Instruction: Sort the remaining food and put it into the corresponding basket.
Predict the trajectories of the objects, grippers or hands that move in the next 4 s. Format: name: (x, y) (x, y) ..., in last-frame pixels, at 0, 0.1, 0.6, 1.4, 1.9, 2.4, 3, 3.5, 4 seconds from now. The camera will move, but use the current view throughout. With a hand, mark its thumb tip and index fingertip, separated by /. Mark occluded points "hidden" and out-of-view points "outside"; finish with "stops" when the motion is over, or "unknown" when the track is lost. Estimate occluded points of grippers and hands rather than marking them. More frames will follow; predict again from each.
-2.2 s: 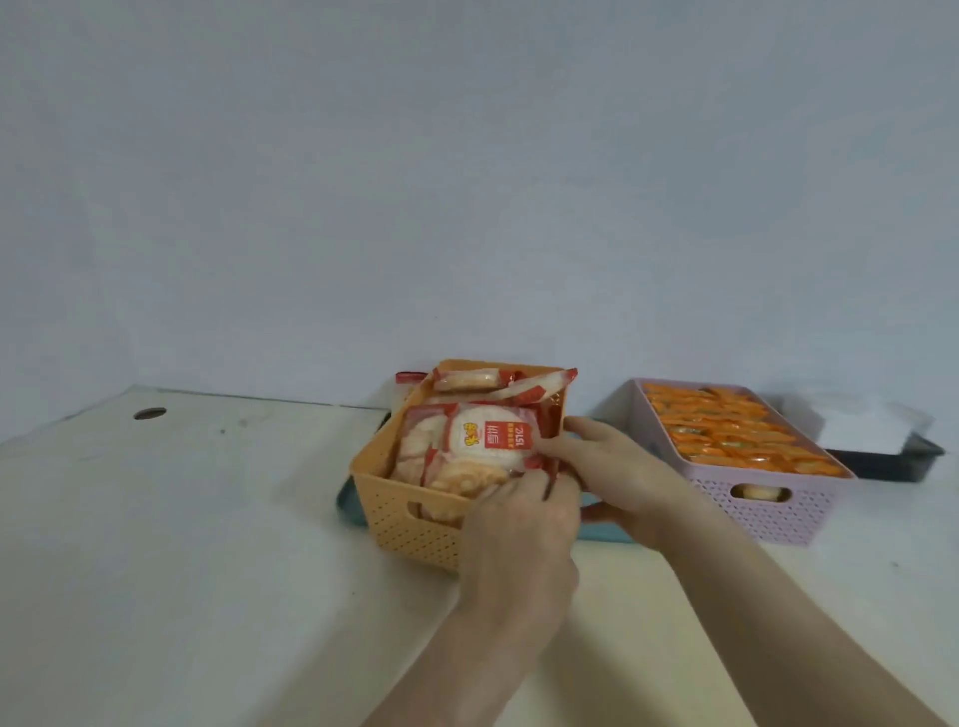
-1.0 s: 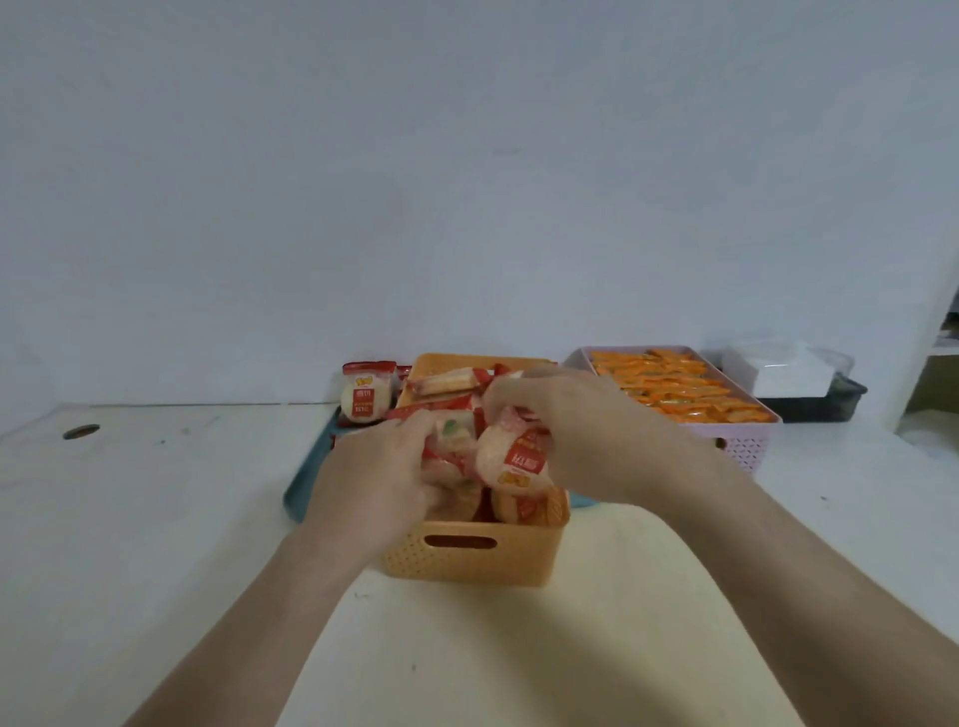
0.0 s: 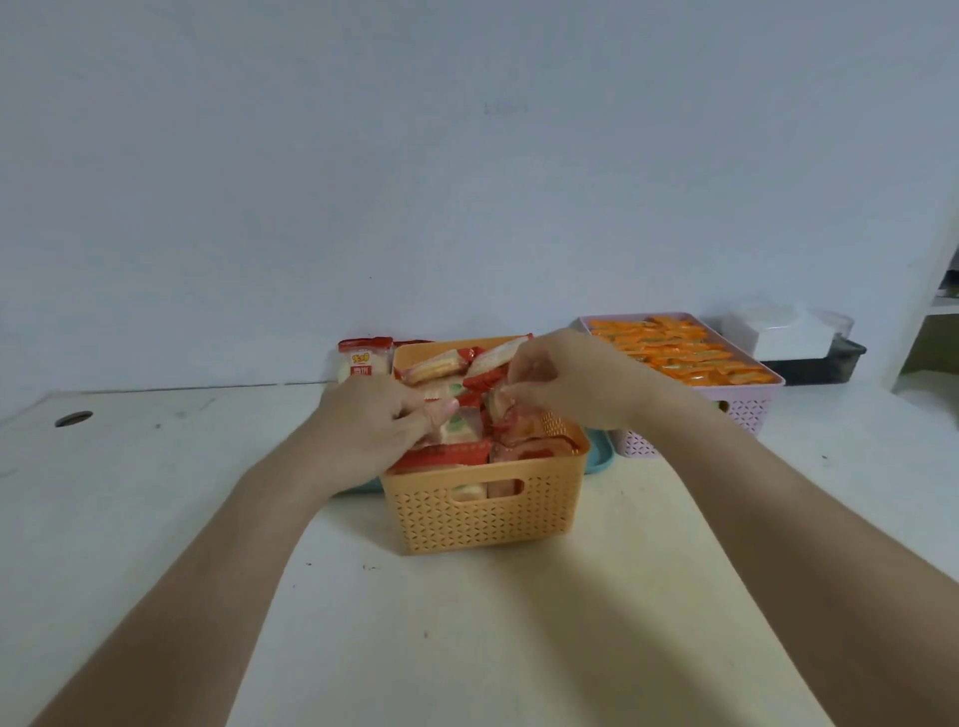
left hand: (459, 401)/(436, 444) (457, 409)/(459, 386) (467, 437)/(473, 392) (469, 452)/(468, 480) (466, 430)/(474, 401) (459, 420)/(449, 386) (458, 434)/(443, 426) (462, 443)/(475, 447) (464, 445)/(469, 468)
right hand: (507, 389)/(507, 395) (518, 400)/(505, 391) (507, 410)/(489, 408) (507, 434)/(539, 473) (533, 408)/(486, 395) (510, 410)/(500, 418) (506, 423)/(472, 406) (508, 424)/(522, 452) (521, 383)/(476, 338)

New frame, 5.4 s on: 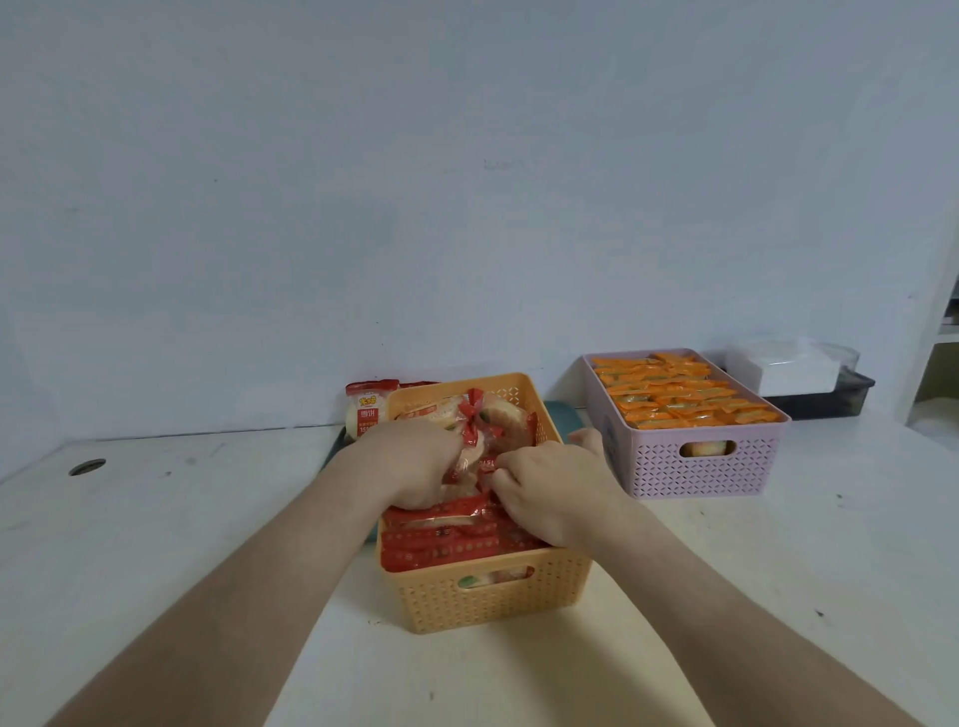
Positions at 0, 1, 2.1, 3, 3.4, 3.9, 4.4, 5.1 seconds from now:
red-edged rice cracker packet: (462, 450) (438, 450) (439, 508) hidden hidden hidden hidden hidden
red-edged rice cracker packet: (506, 415) (506, 415) (506, 415) (506, 415) (504, 414) (501, 413) (502, 427) (505, 445)
left hand: (460, 486)/(443, 468) (422, 449)/(454, 399) (482, 506)/(470, 511) (449, 473)/(460, 460) (439, 469)/(449, 455) (448, 464)/(453, 458) (450, 464)/(449, 469) (476, 454)/(454, 407)
right hand: (500, 452)/(519, 495) (498, 450)/(506, 470) (483, 465)/(496, 487) (476, 463)/(479, 452) (490, 445)/(475, 442) (479, 470)/(483, 436) (506, 400)/(480, 352) (500, 437)/(467, 424)

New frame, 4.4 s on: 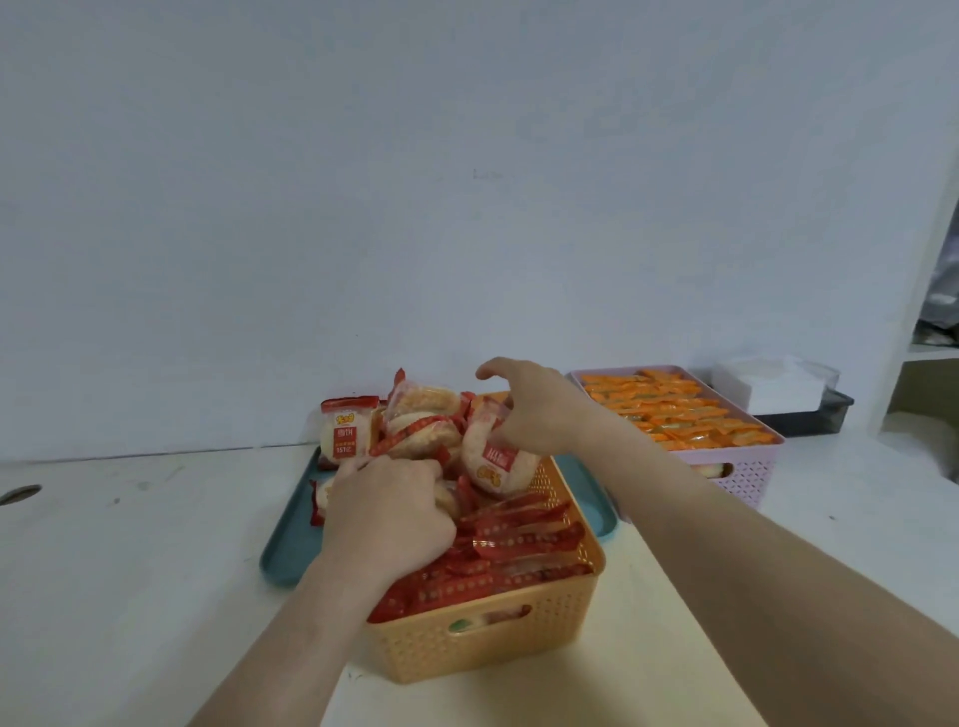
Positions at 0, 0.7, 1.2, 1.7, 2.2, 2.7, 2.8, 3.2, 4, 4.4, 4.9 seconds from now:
red-edged rice cracker packet: (498, 451) (502, 472) hidden hidden hidden hidden hidden hidden hidden hidden hidden
red-edged rice cracker packet: (424, 402) (424, 402) (424, 402) (424, 402) (424, 402) (429, 456) (430, 455) (442, 439) (502, 468) (500, 502) (508, 501)
left hand: (441, 492)/(440, 497) (472, 483)/(445, 429) (464, 487)/(458, 482) (416, 513)/(427, 515) (414, 526)/(440, 532) (426, 495)/(443, 494) (426, 505)/(446, 521) (430, 505)/(438, 480) (422, 511)/(441, 460) (434, 507)/(459, 486) (430, 489)/(450, 515)
right hand: (501, 421)/(472, 369) (496, 462)/(459, 447) (488, 476)/(475, 467) (482, 498)/(477, 482) (474, 506)/(475, 501) (467, 501)/(471, 495) (449, 510)/(470, 496) (477, 465)/(468, 478) (490, 412)/(483, 414) (470, 498)/(465, 492) (494, 434)/(479, 434)

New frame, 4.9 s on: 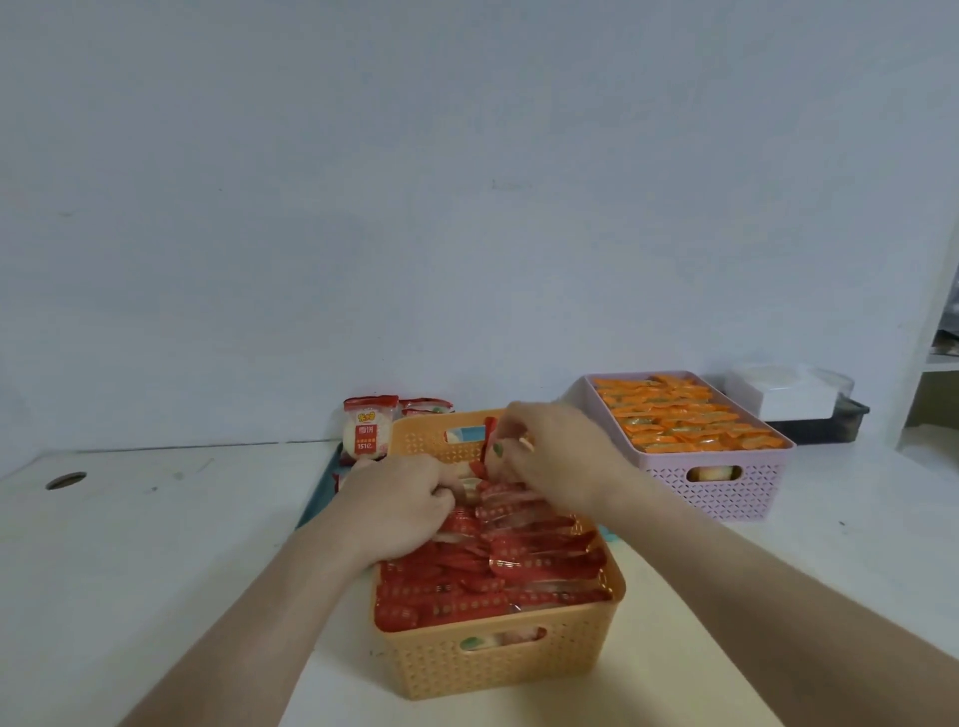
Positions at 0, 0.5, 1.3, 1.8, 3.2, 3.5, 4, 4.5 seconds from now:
left hand: (448, 481)/(466, 507) (475, 476)/(488, 454) (436, 473)/(424, 510) (469, 488)/(478, 470) (387, 408)/(416, 404) (404, 452)/(387, 429) (418, 460)/(396, 433) (412, 438)/(401, 404)
right hand: (509, 431)/(494, 432) (495, 435)/(500, 411) (512, 457)/(516, 467) (504, 458)/(524, 489) (504, 393)/(490, 396) (463, 419)/(477, 407) (439, 439)/(446, 415) (448, 438)/(446, 433)

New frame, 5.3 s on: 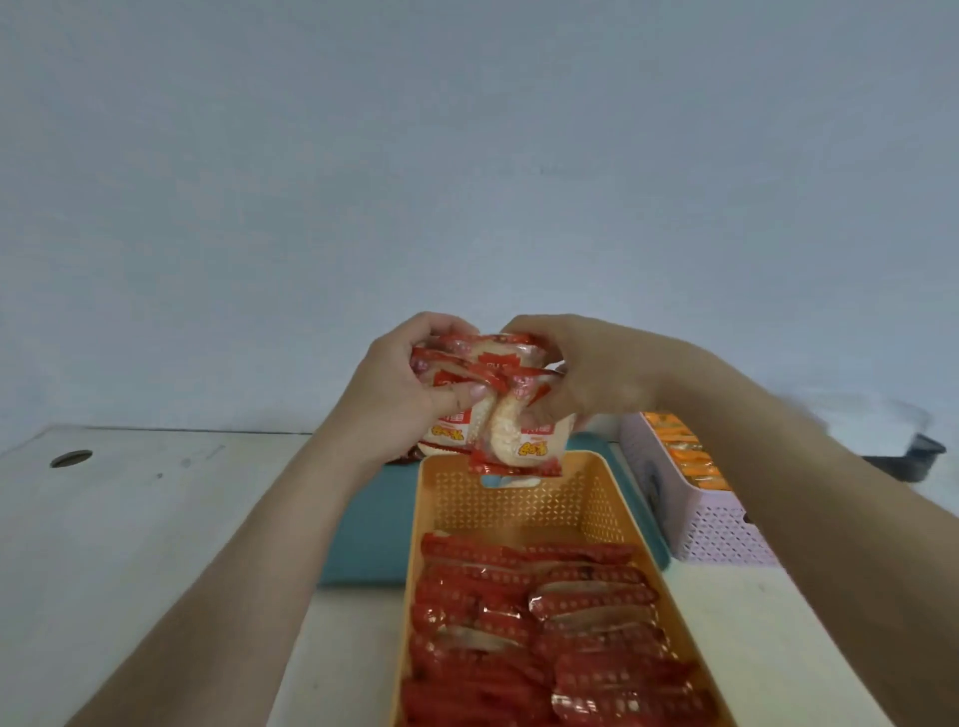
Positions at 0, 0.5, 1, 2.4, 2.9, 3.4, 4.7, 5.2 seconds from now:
bunch of rice cracker packets: (494, 405) (516, 477) (521, 510) (514, 520) (489, 514) (489, 514) hidden hidden
rice cracker packet with red label: (388, 421) (388, 421) (388, 421) (388, 421) (390, 424) (392, 427) (510, 460) (492, 488)
left hand: (485, 395)/(480, 339) (500, 477)/(515, 424) (481, 528)/(487, 511) (497, 474)/(498, 477) (439, 390)/(456, 394) (410, 441)/(360, 407) (529, 456)/(569, 432) (513, 533)/(508, 446)
right hand: (526, 426)/(494, 366) (552, 490)/(524, 433) (511, 465)/(511, 450) (575, 511)/(530, 522) (565, 410)/(554, 397) (527, 482)/(516, 474) (560, 457)/(548, 435) (592, 463)/(560, 450)

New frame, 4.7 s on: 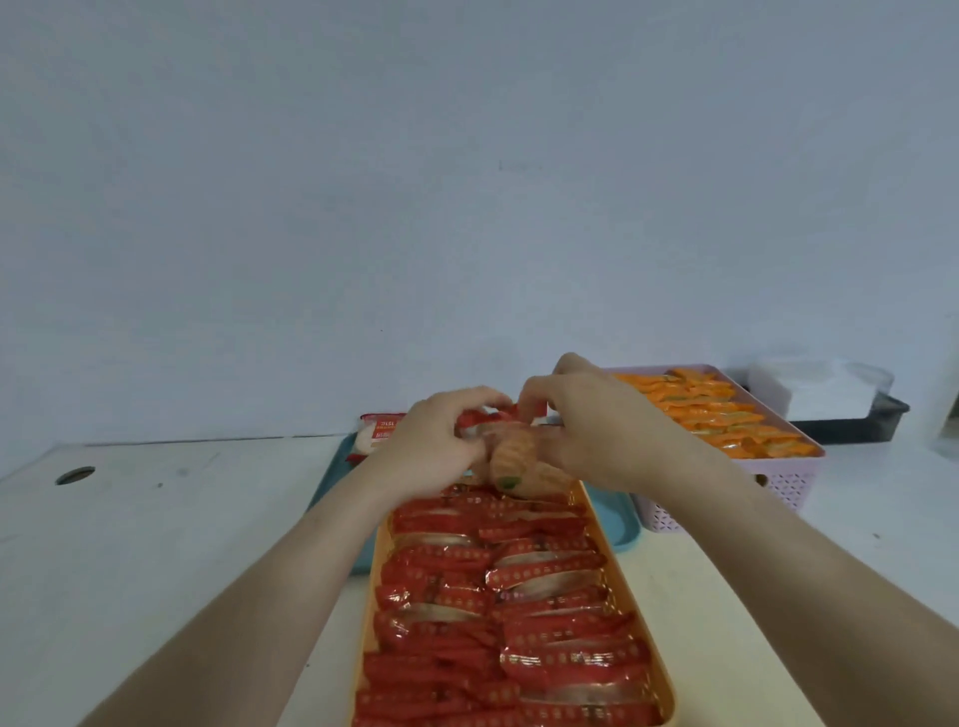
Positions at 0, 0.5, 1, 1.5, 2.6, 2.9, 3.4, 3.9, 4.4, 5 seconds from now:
handful of rice cracker packets: (521, 462) (520, 456) (507, 472) (508, 497) (530, 486) (530, 486) (530, 486) (530, 486) (530, 486) hidden
rice cracker packet with red label: (477, 442) (465, 470) (454, 483) hidden (442, 492) (442, 492) (442, 492) hidden hidden hidden
rice cracker packet with red label: (381, 433) (381, 433) (381, 433) (381, 433) (387, 432) (392, 437) (383, 395) (421, 415) (444, 462) (459, 477)
clear-backed rice cracker packet: (433, 427) (433, 427) (433, 427) (433, 427) (433, 427) (440, 429) (460, 397) (513, 413) (502, 454) (513, 480)
left hand: (492, 438)/(526, 412) (482, 508)/(477, 430) (455, 467)/(491, 445) (490, 487)/(472, 491) (390, 429)/(374, 421) (393, 440)/(363, 420) (380, 408)/(358, 376) (410, 429)/(419, 380) (436, 438)/(452, 424) (441, 471)/(459, 465)
right hand: (517, 435)/(505, 417) (549, 439)/(522, 429) (527, 485)/(494, 453) (462, 457)/(477, 466) (498, 417)/(497, 408) (462, 425)/(454, 424) (489, 405)/(483, 377) (530, 395)/(512, 372) (488, 448)/(514, 442) (487, 485)/(501, 461)

